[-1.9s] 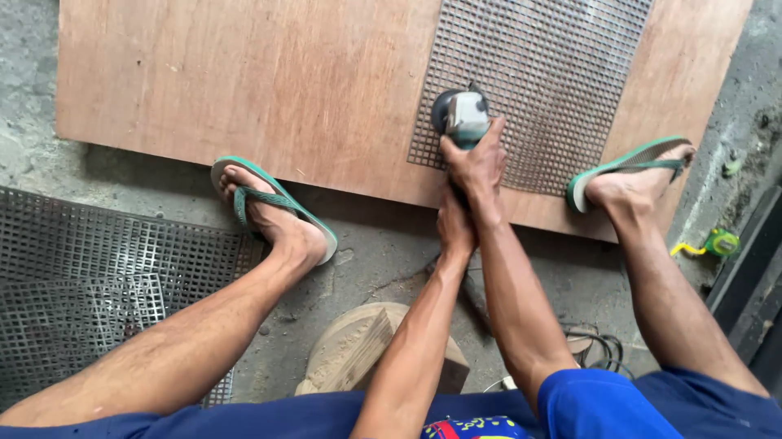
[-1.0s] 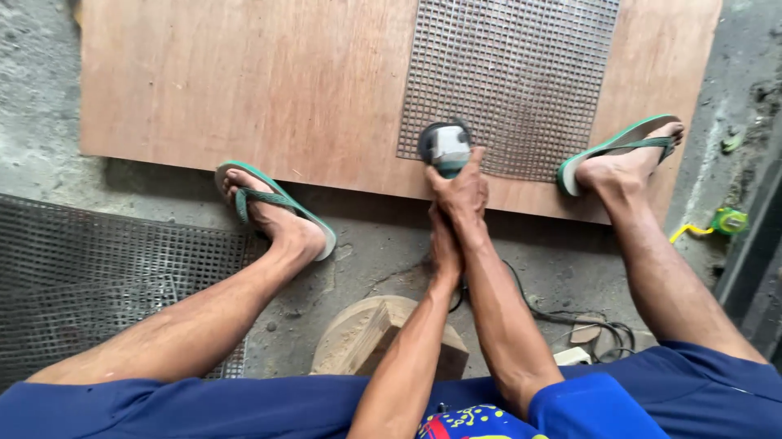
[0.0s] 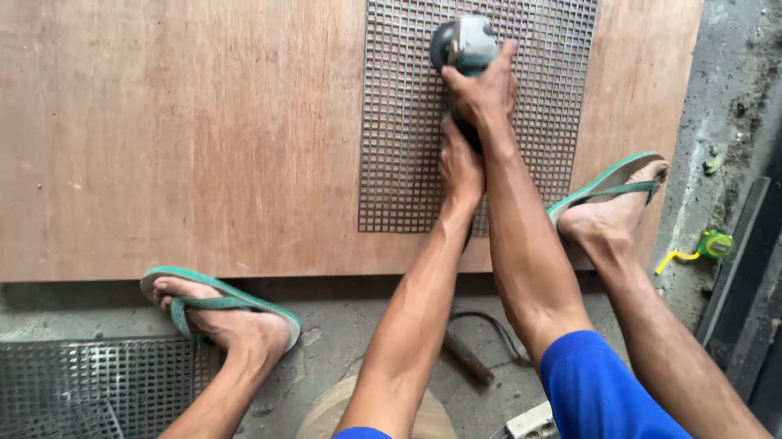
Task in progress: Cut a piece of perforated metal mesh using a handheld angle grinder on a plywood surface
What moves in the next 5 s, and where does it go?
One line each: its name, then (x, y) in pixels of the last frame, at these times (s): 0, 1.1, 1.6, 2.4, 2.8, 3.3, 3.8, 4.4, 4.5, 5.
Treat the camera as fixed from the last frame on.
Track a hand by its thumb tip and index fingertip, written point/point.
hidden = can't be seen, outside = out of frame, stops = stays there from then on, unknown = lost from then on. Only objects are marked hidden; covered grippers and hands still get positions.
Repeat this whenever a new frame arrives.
teal angle grinder: (469, 67) (450, 385) outside outside (763, 438) (719, 391) (688, 380) (676, 367) (677, 369) (679, 356)
silver perforated metal mesh sheet: (477, 98) (477, 98) (477, 98) (477, 98) (477, 98) (477, 98) (477, 98) (501, 72) (506, 55) (589, 72)
left hand: (475, 127)/(453, 109) outside/(457, 412) outside outside outside (456, 253)/(423, 248) (455, 221)/(389, 210) (531, 233)/(553, 201) (540, 227)/(553, 209) (670, 273)/(659, 275)
right hand: (449, 71)/(492, 47) (404, 393)/(462, 329) outside outside (722, 430)/(689, 412) (717, 387)/(685, 371) (691, 378)/(659, 363) (667, 366)/(632, 353) (670, 363)/(635, 351) (666, 345)/(636, 340)

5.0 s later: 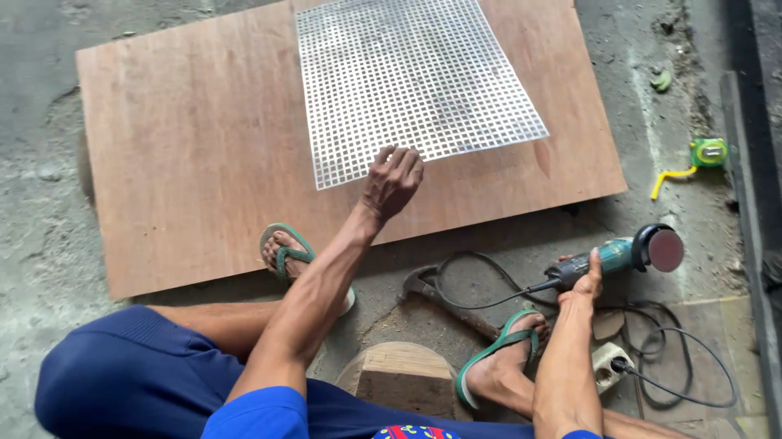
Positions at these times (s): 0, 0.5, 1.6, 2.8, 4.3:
teal angle grinder: (615, 256) (605, 253) (584, 245) stops
silver perforated metal mesh sheet: (409, 83) (435, 110) (410, 138) (389, 143) (385, 129)
left hand: (416, 161)/(414, 165) (447, 208)/(443, 219) (355, 261)/(355, 236) (344, 291)/(326, 247) (379, 310)/(377, 290)
right hand: (601, 250)/(580, 257) (578, 256)/(591, 282) (489, 232)/(494, 235) (459, 241)/(454, 240) (451, 228)/(447, 233)

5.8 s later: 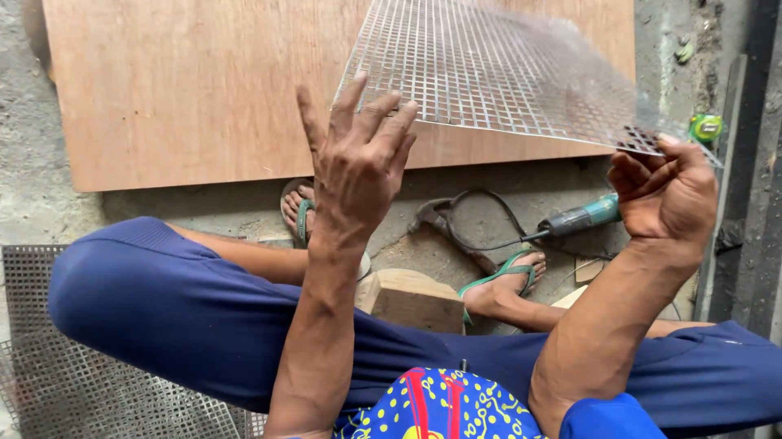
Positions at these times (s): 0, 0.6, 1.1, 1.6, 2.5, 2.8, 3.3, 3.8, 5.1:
silver perforated metal mesh sheet: (501, 67) (521, 78) (534, 78) (527, 67) outside (511, 20) stops
left hand: (417, 130)/(412, 110) (455, 133)/(465, 100) (487, 155)/(464, 154) (360, 131)/(353, 162) (259, 121)/(264, 121) (215, 116)/(210, 88) (392, 134)/(391, 123) (439, 212)/(432, 191) (415, 180)/(410, 163)
right hand: (670, 144)/(651, 131) (691, 133)/(667, 119) (692, 128)/(672, 115) (678, 131)/(671, 130) outside (327, 210)/(338, 192) (476, 303)/(474, 274) (477, 282)/(476, 249) (485, 274)/(487, 244)

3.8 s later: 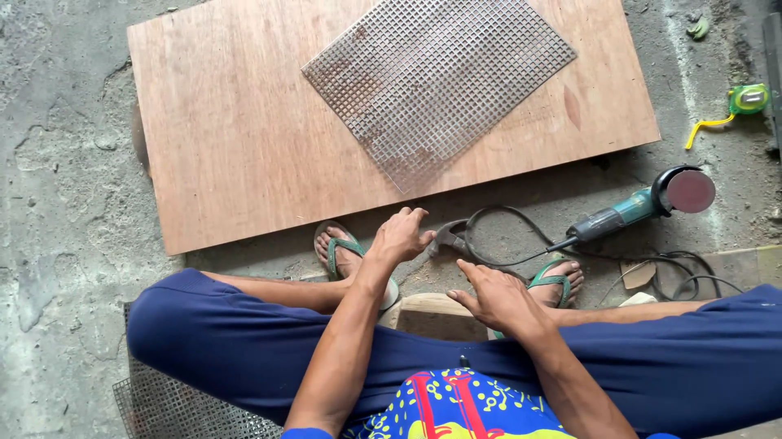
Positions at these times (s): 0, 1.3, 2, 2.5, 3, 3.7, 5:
silver perforated metal mesh sheet: (437, 73) (437, 73) (437, 73) (437, 73) (437, 73) (437, 73) (432, 12)
left hand: (429, 234)/(424, 216) (412, 209)/(405, 195) (434, 203)/(420, 170) (440, 189)/(428, 163) (413, 155)/(410, 149) (432, 181)/(432, 155) (389, 106)/(386, 105)
right hand: (458, 293)/(460, 262) (466, 285)/(470, 256) (470, 279)/(475, 251) unknown

